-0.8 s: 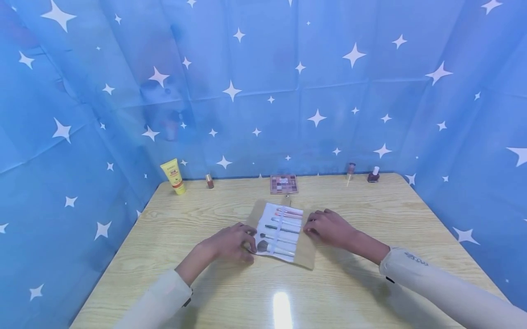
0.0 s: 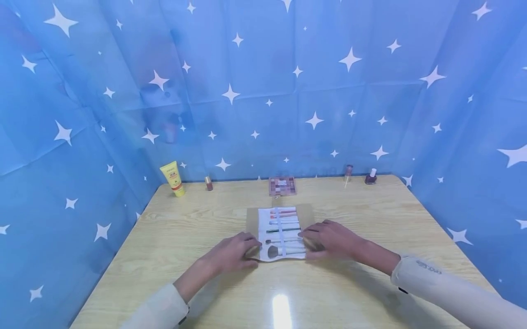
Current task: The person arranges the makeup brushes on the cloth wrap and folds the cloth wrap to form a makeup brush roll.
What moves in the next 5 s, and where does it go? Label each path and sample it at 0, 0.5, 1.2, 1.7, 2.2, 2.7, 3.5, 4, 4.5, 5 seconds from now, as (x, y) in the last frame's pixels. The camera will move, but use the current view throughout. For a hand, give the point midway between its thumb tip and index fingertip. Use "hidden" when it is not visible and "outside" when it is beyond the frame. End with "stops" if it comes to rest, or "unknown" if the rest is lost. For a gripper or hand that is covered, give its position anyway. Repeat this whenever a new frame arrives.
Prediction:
left hand: (265, 256) (262, 248) (263, 241) (269, 245) (267, 234) (267, 233) (279, 218) (285, 223) (285, 228) (287, 230)
right hand: (310, 245) (317, 241) (312, 234) (311, 241) (307, 229) (293, 229) stops

